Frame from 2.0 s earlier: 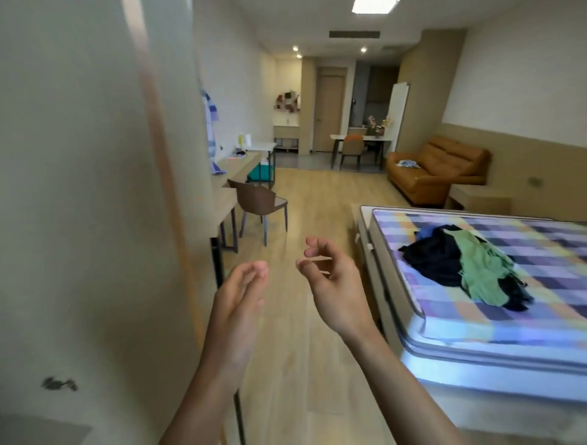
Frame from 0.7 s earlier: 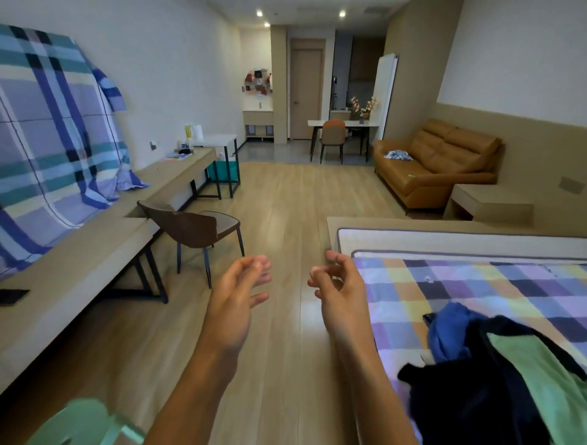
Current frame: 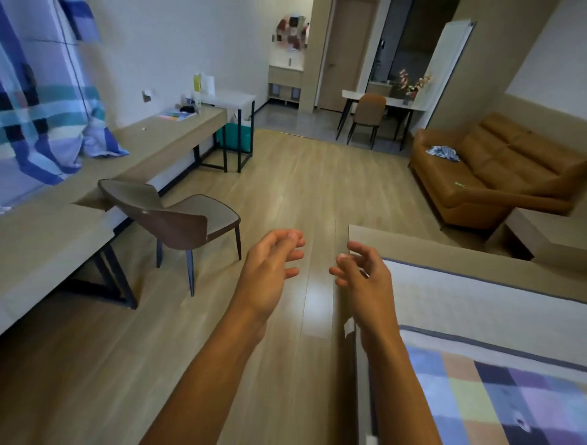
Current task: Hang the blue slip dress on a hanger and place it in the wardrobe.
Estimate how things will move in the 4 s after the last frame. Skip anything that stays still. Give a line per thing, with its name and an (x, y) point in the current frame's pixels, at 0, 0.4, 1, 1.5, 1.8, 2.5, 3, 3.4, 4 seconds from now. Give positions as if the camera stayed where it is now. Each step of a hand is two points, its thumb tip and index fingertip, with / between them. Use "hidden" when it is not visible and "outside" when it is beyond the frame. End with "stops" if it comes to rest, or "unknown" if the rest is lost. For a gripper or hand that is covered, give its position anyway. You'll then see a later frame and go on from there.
left hand: (289, 231)/(304, 232) (319, 157)/(327, 161) (330, 109)/(334, 112) (330, 88)/(334, 92) (335, 85)/(339, 89) (357, 78)/(359, 80) (386, 85)/(388, 86) (413, 84)/(415, 85) (453, 90)/(455, 92)
right hand: (341, 253)/(347, 239) (340, 177)/(345, 174) (343, 123)/(345, 122) (344, 100)/(346, 101) (347, 96)/(350, 96) (366, 87)/(367, 86) (393, 93)/(394, 93) (419, 90)/(420, 90) (456, 98)/(458, 98)

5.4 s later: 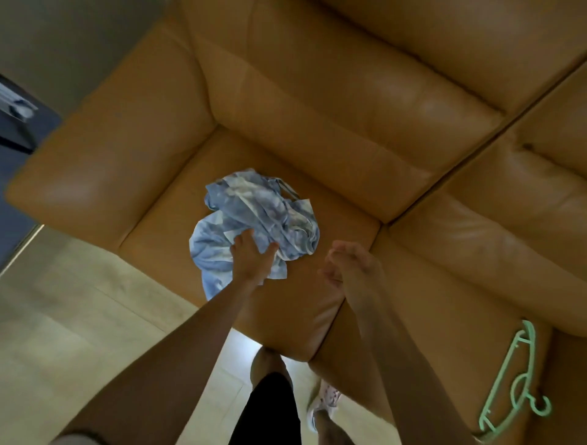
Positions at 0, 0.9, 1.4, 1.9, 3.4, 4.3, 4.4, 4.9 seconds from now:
blue tie-dye slip dress: (254, 225) (290, 218) (503, 214) outside outside outside (582, 351) (492, 345)
left hand: (276, 242)/(250, 232) (282, 212)/(281, 213) outside unknown
right hand: (329, 252)/(327, 245) (348, 240)/(353, 236) outside unknown

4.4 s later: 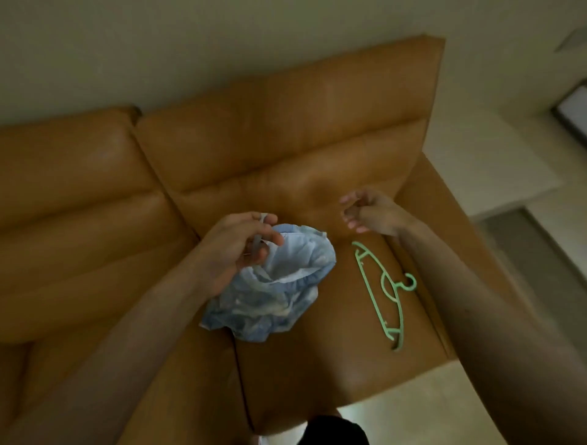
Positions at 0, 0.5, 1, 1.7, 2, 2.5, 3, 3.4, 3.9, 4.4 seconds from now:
blue tie-dye slip dress: (273, 286) (326, 281) (319, 258) (329, 267) (300, 273) (219, 337) (189, 387) (168, 416) (190, 370) (202, 345)
light green plastic hanger: (383, 291) (383, 291) (382, 291) (395, 253) (393, 190) (331, 151) (275, 132) (228, 89) (208, 90) outside
left hand: (271, 228)/(277, 220) (342, 254)/(346, 247) (352, 259)/(361, 246) (316, 235)/(332, 230) (274, 213)/(288, 194) (170, 173)/(174, 149) (83, 179)/(76, 144) (58, 24)/outside outside outside
right hand: (351, 216)/(343, 206) (390, 297)/(390, 300) (385, 293)/(397, 297) (407, 254)/(406, 268) (423, 186)/(426, 211) (396, 118)/(398, 159) (329, 82)/(363, 135) (302, 76)/(312, 66) (204, 295)/(213, 282) (301, 244)/(309, 241)

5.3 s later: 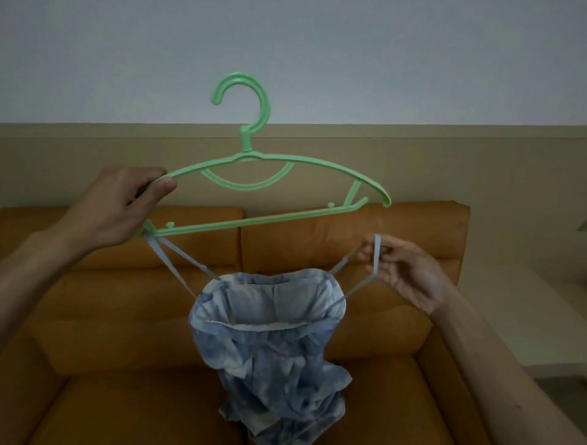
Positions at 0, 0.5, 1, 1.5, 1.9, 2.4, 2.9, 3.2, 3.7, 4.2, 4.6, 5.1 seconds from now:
blue tie-dye slip dress: (275, 358) (286, 340) (255, 360) (230, 380) (315, 432) hidden hidden hidden hidden hidden hidden hidden
light green plastic hanger: (252, 182) (253, 205) (244, 222) (287, 246) (514, 295) hidden hidden hidden hidden hidden hidden hidden
left hand: (174, 177)/(150, 201) (171, 195)/(143, 220) (173, 201)/(151, 223) (225, 227)/(221, 211) (384, 293)/(385, 278) unknown
right hand: (378, 258)/(364, 245) (352, 227)/(351, 218) (349, 232)/(331, 242) (361, 279)/(365, 301) outside unknown

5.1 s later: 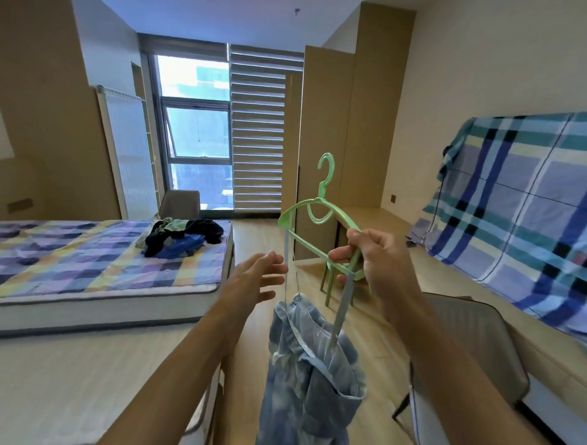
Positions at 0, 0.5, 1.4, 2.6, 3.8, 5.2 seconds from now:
blue tie-dye slip dress: (310, 381) (295, 255) (270, 196) (267, 171) (289, 155) (324, 151)
light green plastic hanger: (319, 222) (293, 180) (267, 159) (269, 146) (293, 139) (329, 137)
left hand: (268, 255)/(284, 262) (277, 193)/(283, 198) (255, 165)/(260, 168) (264, 150)/(266, 151) (291, 145)/(291, 146) (324, 141)/(325, 142)
right hand: (351, 229)/(343, 241) (305, 183)/(301, 191) (273, 162)/(272, 163) (273, 147)/(272, 147) (299, 141)/(298, 142) (333, 137)/(335, 138)

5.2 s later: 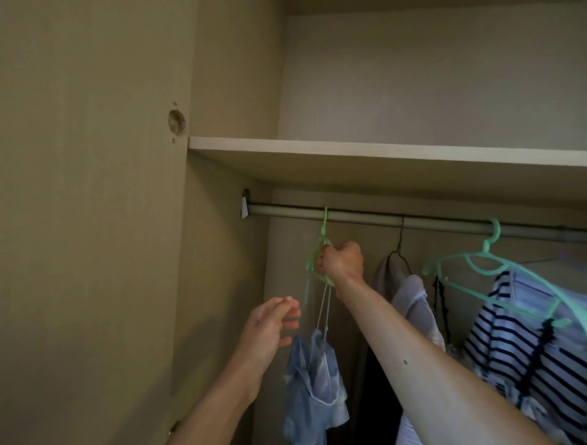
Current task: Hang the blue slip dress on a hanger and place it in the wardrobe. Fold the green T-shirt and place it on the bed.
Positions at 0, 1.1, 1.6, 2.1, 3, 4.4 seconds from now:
blue tie-dye slip dress: (314, 390) outside hidden hidden hidden hidden
light green plastic hanger: (321, 252) (375, 304) hidden hidden hidden hidden
left hand: (287, 299)/(301, 306) outside unknown
right hand: (324, 247)/(328, 252) outside unknown

